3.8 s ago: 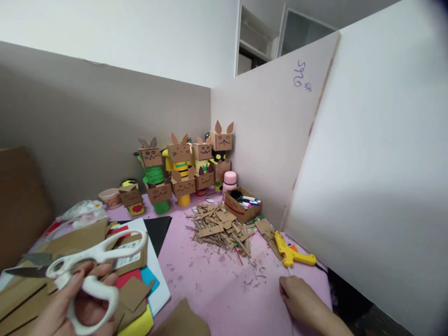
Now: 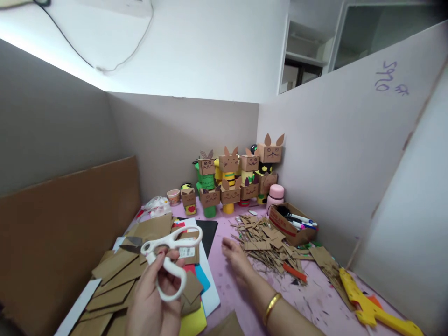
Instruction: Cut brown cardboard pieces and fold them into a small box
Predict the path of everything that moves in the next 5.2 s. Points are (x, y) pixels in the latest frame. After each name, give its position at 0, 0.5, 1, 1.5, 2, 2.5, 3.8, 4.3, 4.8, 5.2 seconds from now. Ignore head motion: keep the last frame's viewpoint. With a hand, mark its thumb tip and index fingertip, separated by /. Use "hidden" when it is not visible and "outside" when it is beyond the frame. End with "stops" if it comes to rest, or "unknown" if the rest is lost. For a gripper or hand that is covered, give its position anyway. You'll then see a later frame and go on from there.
white-handled scissors: (159, 249) (161, 244) (207, 244) (268, 274) (254, 312) (272, 295) (282, 294) stops
stack of brown cardboard squares: (227, 328) (227, 328) (227, 328) (227, 328) (227, 328) (227, 328) outside outside outside outside
left hand: (165, 260)/(165, 250) (166, 259)/(165, 246) (220, 253)/(215, 252) (278, 290)/(280, 298) (255, 324)/(263, 322) (254, 306)/(248, 295) outside outside outside outside
right hand: (217, 244)/(216, 238) (215, 233)/(214, 228) (261, 262)/(255, 252) (265, 302)/(262, 274) (254, 334)/(248, 310) (270, 315)/(261, 278) outside outside outside outside

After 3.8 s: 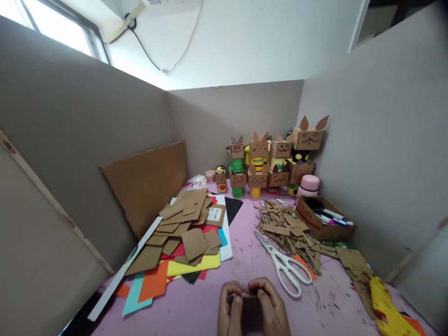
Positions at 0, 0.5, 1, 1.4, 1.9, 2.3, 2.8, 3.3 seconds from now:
stack of brown cardboard squares: (250, 306) (248, 313) (249, 309) (253, 295) (254, 284) (253, 282) (244, 313) (251, 321)
small brown cardboard rectangle: hidden hidden hidden (251, 280) (227, 261) (221, 236) stops
left hand: (236, 288)/(239, 292) (235, 298)/(240, 307) (236, 296)/(240, 304) (250, 294)/(243, 278) (222, 262)/(223, 255) (226, 244)/(222, 237) (235, 296)/(236, 295) (238, 298)/(239, 310)
right hand: (255, 285)/(249, 290) (254, 293)/(248, 296) (252, 320)/(254, 307) (256, 304)/(252, 281) (266, 272)/(255, 268) (268, 272)/(258, 269) (253, 293)/(245, 303) (259, 296)/(251, 309)

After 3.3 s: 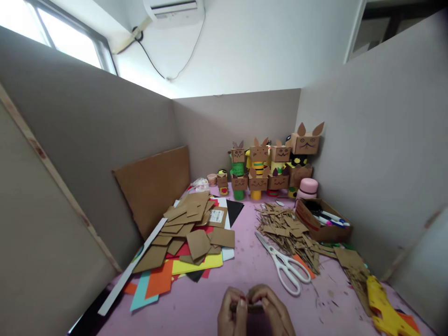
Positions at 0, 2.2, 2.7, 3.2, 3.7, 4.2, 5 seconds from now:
stack of brown cardboard squares: (252, 311) (256, 303) (260, 304) (250, 293) (250, 273) (258, 285) (247, 272)
left hand: (240, 292)/(241, 304) (264, 315)/(266, 315) (250, 293)/(260, 308) (252, 280)/(251, 274) (254, 269)/(256, 268) (262, 287)/(269, 282) (249, 278)/(254, 264)
right hand: (260, 290)/(252, 303) (263, 279)/(252, 287) (262, 287)/(253, 288) (271, 271)/(258, 278) (257, 274)/(252, 276) (265, 271)/(266, 282) (271, 264)/(267, 281)

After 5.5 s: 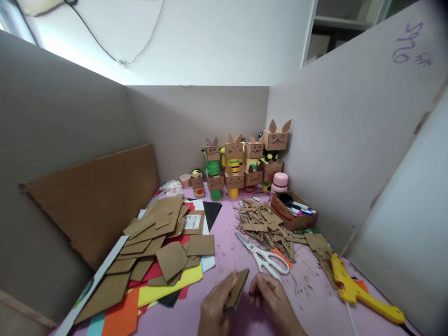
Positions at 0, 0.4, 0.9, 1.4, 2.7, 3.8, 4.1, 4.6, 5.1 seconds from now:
stack of brown cardboard squares: (237, 289) (238, 290) (248, 301) (241, 290) (232, 321) (231, 325) (238, 300) (244, 281) (229, 276)
left hand: (230, 300)/(238, 277) (238, 297)/(246, 280) (233, 298)/(244, 283) (217, 274)/(222, 264) (233, 320)/(229, 316) (232, 323)/(229, 324) (228, 304)/(220, 291) (242, 278)/(240, 269) (225, 272)/(222, 260)
right hand: (256, 274)/(250, 297) (254, 277)/(251, 282) (251, 281)/(247, 273) (253, 282)/(249, 263) (240, 323)/(243, 334) (241, 328)/(244, 335) (244, 305)/(249, 306) (248, 281)/(250, 283) (268, 270)/(264, 263)

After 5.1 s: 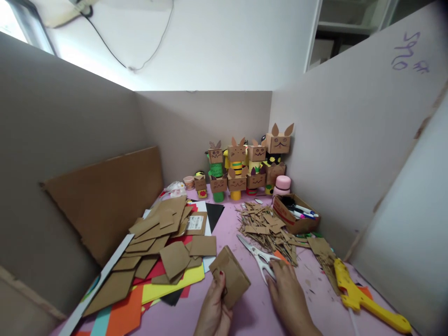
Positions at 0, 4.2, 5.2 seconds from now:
white-handled scissors: (259, 257) hidden (243, 288)
stack of brown cardboard squares: (230, 276) (211, 268) (207, 266)
left hand: (226, 272)/(224, 261) (206, 264)/(202, 255) (203, 267)/(199, 255)

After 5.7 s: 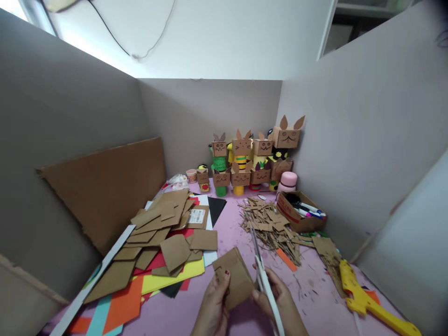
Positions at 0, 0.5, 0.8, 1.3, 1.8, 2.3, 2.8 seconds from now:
stack of brown cardboard squares: (234, 277) (234, 290) (232, 293) (228, 284) (224, 282) (235, 289) (240, 286)
left hand: (232, 270)/(231, 262) (230, 280)/(231, 261) (222, 278)/(226, 264) (212, 266)/(218, 268) (207, 263)/(221, 270) (220, 266)/(228, 256) (226, 278)/(222, 257)
right hand: (248, 295)/(253, 268) (254, 294)/(253, 282) (252, 297)/(255, 293) (251, 286)/(254, 269) (269, 282)/(262, 262) (247, 311)/(237, 291) (260, 281)/(253, 290)

